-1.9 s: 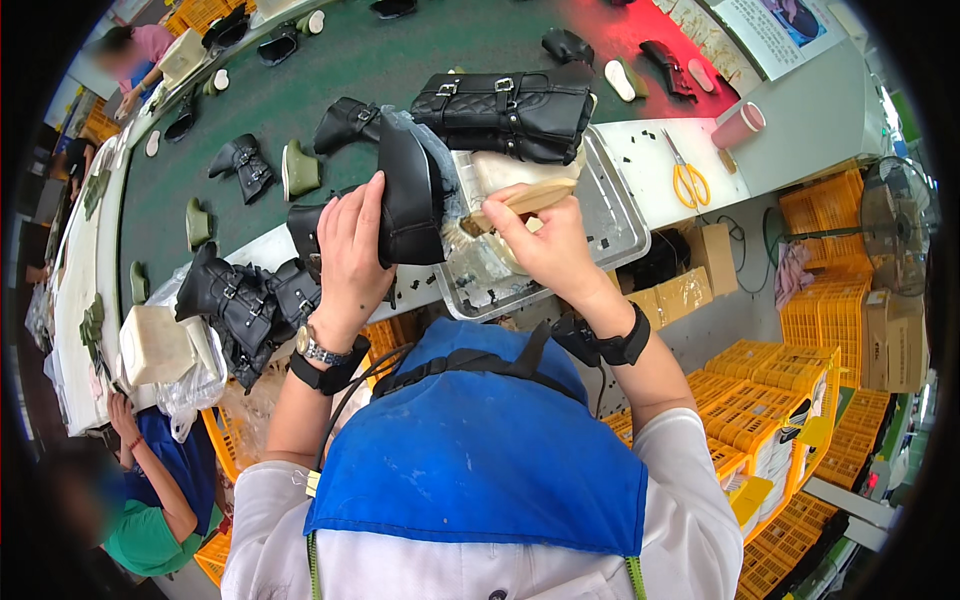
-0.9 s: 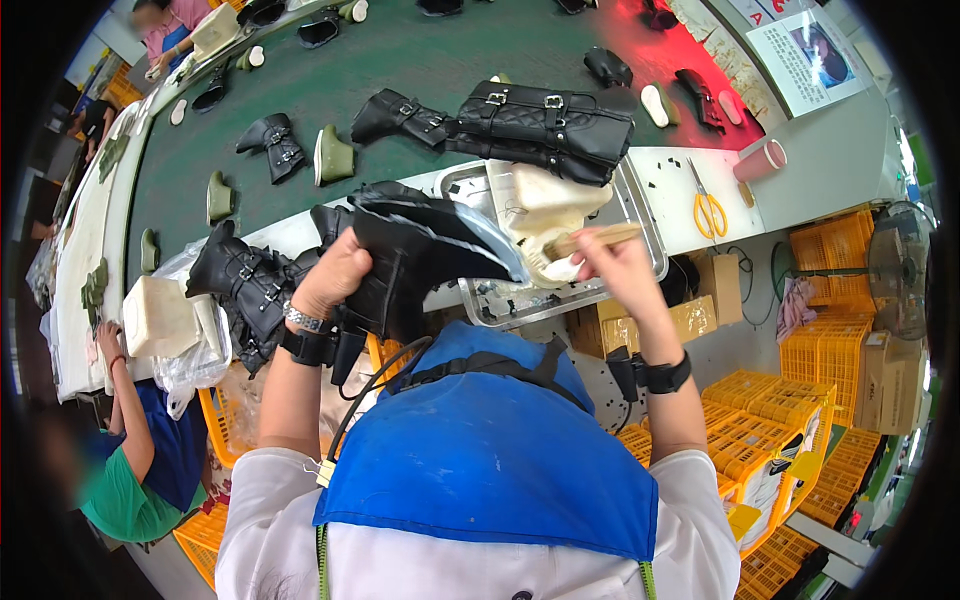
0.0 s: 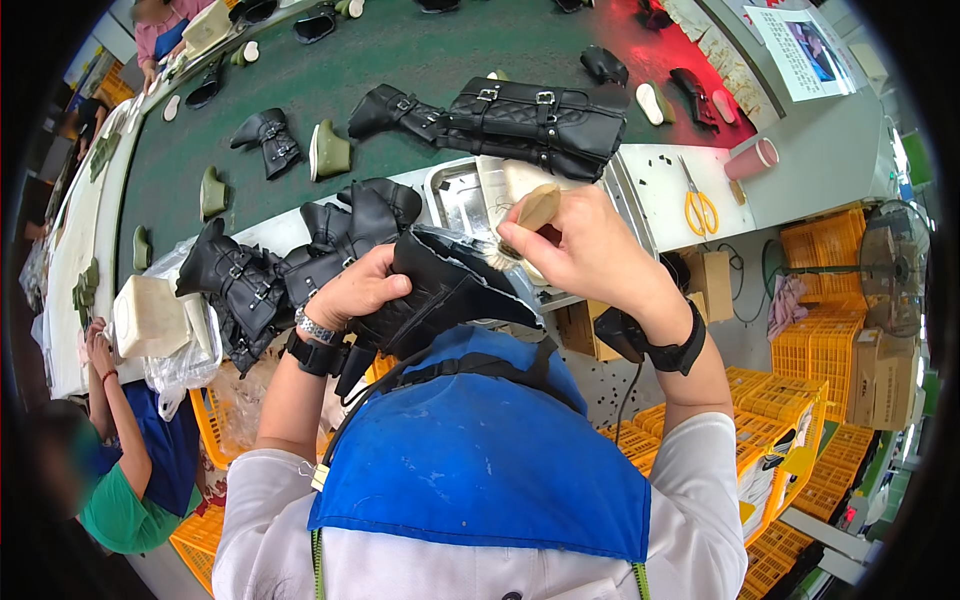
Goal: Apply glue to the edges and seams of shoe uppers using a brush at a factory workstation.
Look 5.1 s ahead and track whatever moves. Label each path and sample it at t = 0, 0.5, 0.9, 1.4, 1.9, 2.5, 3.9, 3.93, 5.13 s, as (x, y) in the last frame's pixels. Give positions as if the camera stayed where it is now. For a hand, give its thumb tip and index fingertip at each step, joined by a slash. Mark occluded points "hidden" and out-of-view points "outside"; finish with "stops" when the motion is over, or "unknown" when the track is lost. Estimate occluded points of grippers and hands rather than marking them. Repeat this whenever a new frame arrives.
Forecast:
wooden-handled glue brush: (525, 222) (504, 210) (598, 210) (538, 250) (458, 286) (441, 258) (501, 247) (498, 247) (575, 275)
black buckled boot upper: (442, 292) (453, 299) (409, 253) (394, 216) (351, 220) (399, 218) (143, 169) (143, 175) (193, 201)
black buckled boot upper: (348, 240) (348, 240) (348, 240) (348, 240) (348, 240) (348, 240) (348, 240) (348, 240) (351, 213)
left hand: (410, 284)/(437, 268) (424, 291)/(447, 276) (401, 289)/(402, 239) (381, 240)/(351, 204) (350, 234)/(351, 203) (398, 237)/(388, 208) (148, 214)/(137, 191) (149, 220)/(138, 193) (374, 263)/(337, 204)
right hand: (506, 233)/(526, 235) (474, 226)/(474, 219) (598, 202)/(584, 197) (525, 249)/(522, 245) (440, 310)/(435, 233) (429, 246)/(420, 230) (498, 259)/(487, 247) (495, 259)/(484, 246) (561, 264)/(556, 248)

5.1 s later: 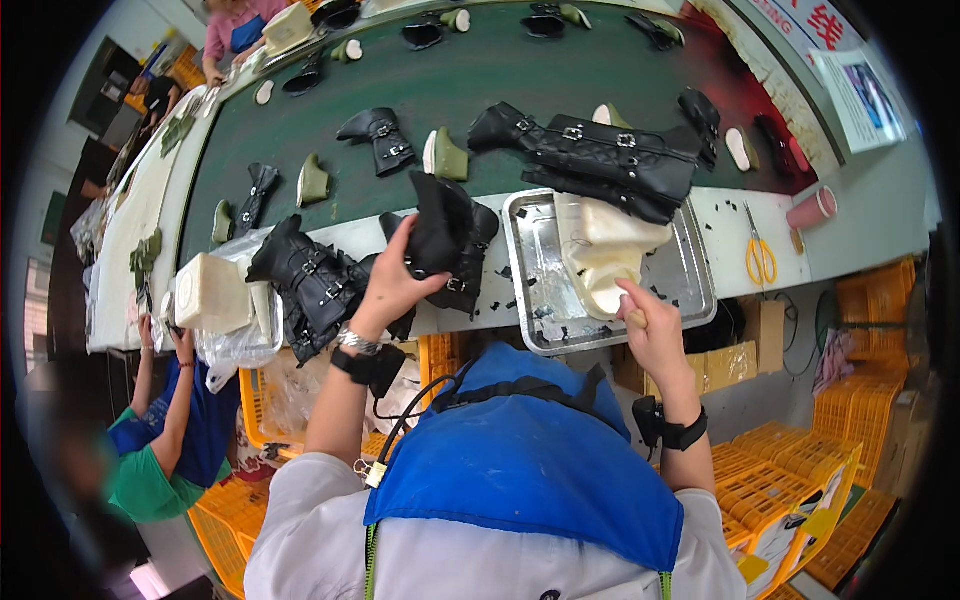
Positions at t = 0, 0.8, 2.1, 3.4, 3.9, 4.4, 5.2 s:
wooden-handled glue brush: (634, 313) (633, 289) (633, 286) (593, 257) (592, 266) (593, 262) (564, 290)
black buckled boot upper: (437, 232) (452, 260) (512, 323) (513, 255) (508, 248) (507, 257) (435, 239)
left hand: (446, 279)/(416, 218) (400, 281)/(457, 239) (458, 344)/(514, 311) (491, 305)/(484, 239) (485, 293)/(480, 230) (489, 305)/(484, 238) (393, 234)/(427, 205)
right hand: (623, 301)/(620, 285) (621, 285)/(627, 291) (608, 285)/(609, 277) (572, 255)/(573, 249) (567, 273)/(570, 271) (572, 261)/(576, 254) (562, 294)/(563, 291)

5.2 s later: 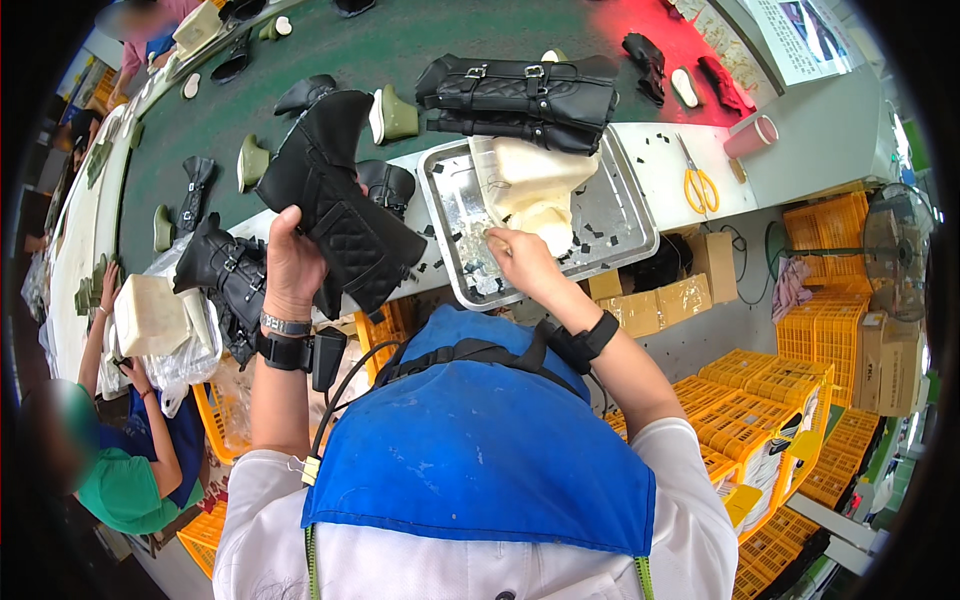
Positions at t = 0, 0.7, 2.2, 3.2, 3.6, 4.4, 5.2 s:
wooden-handled glue brush: (494, 240) (579, 164) (520, 161) (468, 233) (483, 210) (460, 251) (503, 212)
black buckled boot upper: (339, 202) (401, 265) (407, 267) (374, 174) (373, 176) (372, 176) (338, 201)
left hand: (299, 207)/(334, 172) (351, 255)/(389, 221) (381, 259)/(407, 246) (370, 210)/(359, 175) (364, 214)/(363, 176) (366, 220)/(365, 176) (323, 212)/(321, 185)
right hand: (492, 244)/(494, 241) (577, 149)/(558, 157) (492, 158)/(486, 162) (439, 240)/(443, 227) (458, 213)/(464, 200) (439, 250)/(443, 233) (477, 210)/(482, 204)

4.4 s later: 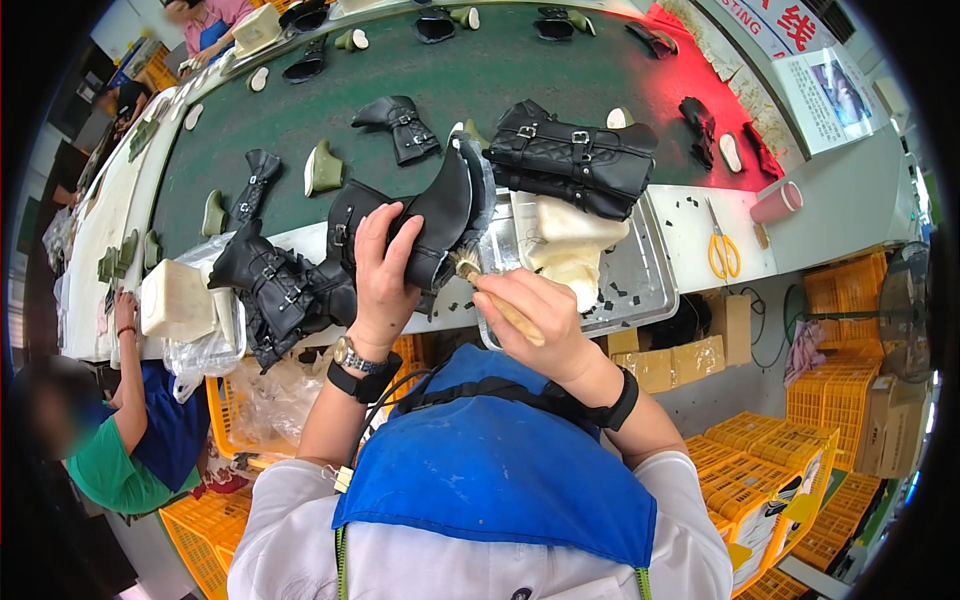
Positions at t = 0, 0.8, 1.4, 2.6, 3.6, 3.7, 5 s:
wooden-handled glue brush: (499, 301) (540, 268) (496, 290) (548, 214) (459, 279) (458, 269) (459, 265)
black buckled boot upper: (423, 217) (398, 235) (410, 251) (409, 290) (432, 204) (433, 199) (188, 186)
left hand: (412, 257)/(418, 218) (373, 244)/(373, 217) (403, 299)/(381, 245) (379, 336)/(374, 280) (386, 228)/(376, 204) (388, 230)/(378, 203) (163, 224)/(169, 227)
right hand: (480, 298)/(487, 283) (517, 264)/(521, 258) (482, 282)/(465, 258) (509, 208)/(515, 212) (451, 286)/(444, 242) (452, 279)/(446, 239) (447, 264)/(443, 255)

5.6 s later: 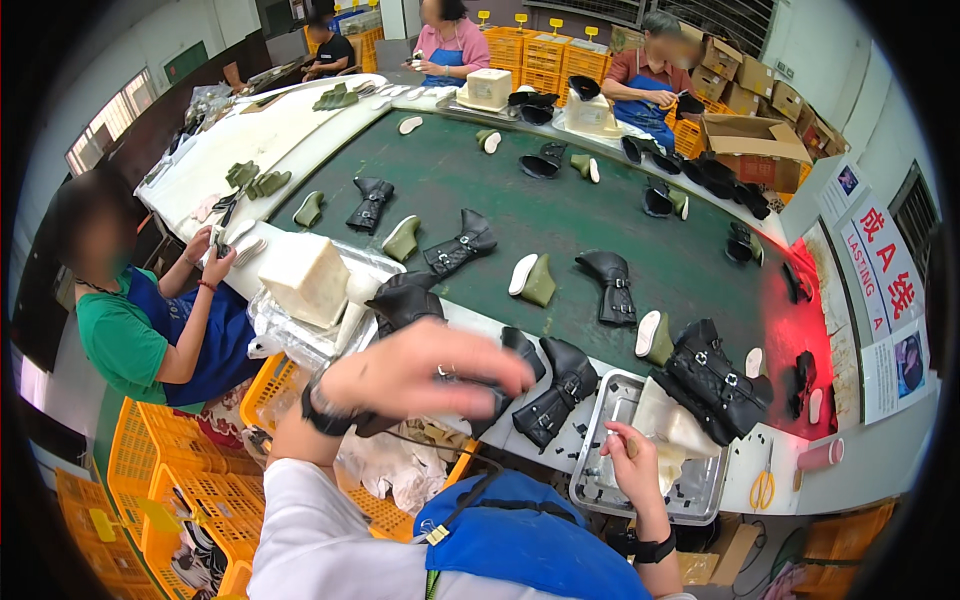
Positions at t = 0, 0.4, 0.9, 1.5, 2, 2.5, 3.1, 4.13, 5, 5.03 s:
wooden-handled glue brush: (615, 438) (618, 452) (610, 456) (588, 451) (603, 470) (639, 464) (673, 498) (624, 460) (686, 491) (687, 493)
black buckled boot upper: (558, 393) (558, 393) (558, 393) (558, 393) (558, 393) (558, 393) (554, 380) (589, 438) (537, 388) (537, 390)
right hand: (610, 437)/(603, 427) (598, 446)/(591, 436) (591, 452)/(585, 443) (573, 452)/(570, 436) (589, 468)/(588, 453) (626, 461)/(628, 445) (665, 489)/(666, 477) (615, 454)/(612, 443) (693, 474)/(678, 486) (693, 476)/(678, 487)

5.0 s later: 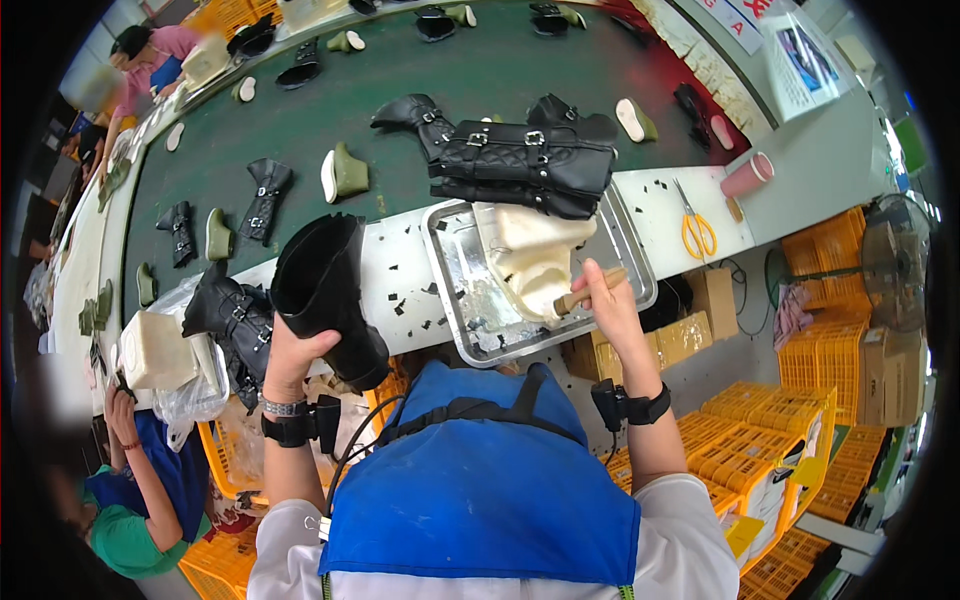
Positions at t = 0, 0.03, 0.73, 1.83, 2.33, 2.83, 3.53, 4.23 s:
wooden-handled glue brush: (588, 291) (591, 292) (573, 289) (549, 287) (549, 274) (535, 236) (537, 231) (537, 241)
black buckled boot upper: (327, 297) (330, 300) (385, 310) (438, 331) (443, 327) (466, 323) (469, 328) (442, 298)
left hand: (338, 339)/(325, 277) (334, 339)/(325, 277) (371, 355)/(384, 281) (409, 373)/(454, 304) (418, 386)/(445, 285) (448, 366)/(468, 290) (453, 382)/(467, 289) (441, 340)/(453, 268)
right hand: (581, 269)/(576, 289) (584, 270)/(579, 290) (563, 289)/(566, 290) (527, 287)/(525, 278) (528, 273)/(527, 273) (519, 244)/(525, 241) (516, 239)/(526, 237) (513, 243)/(517, 244)

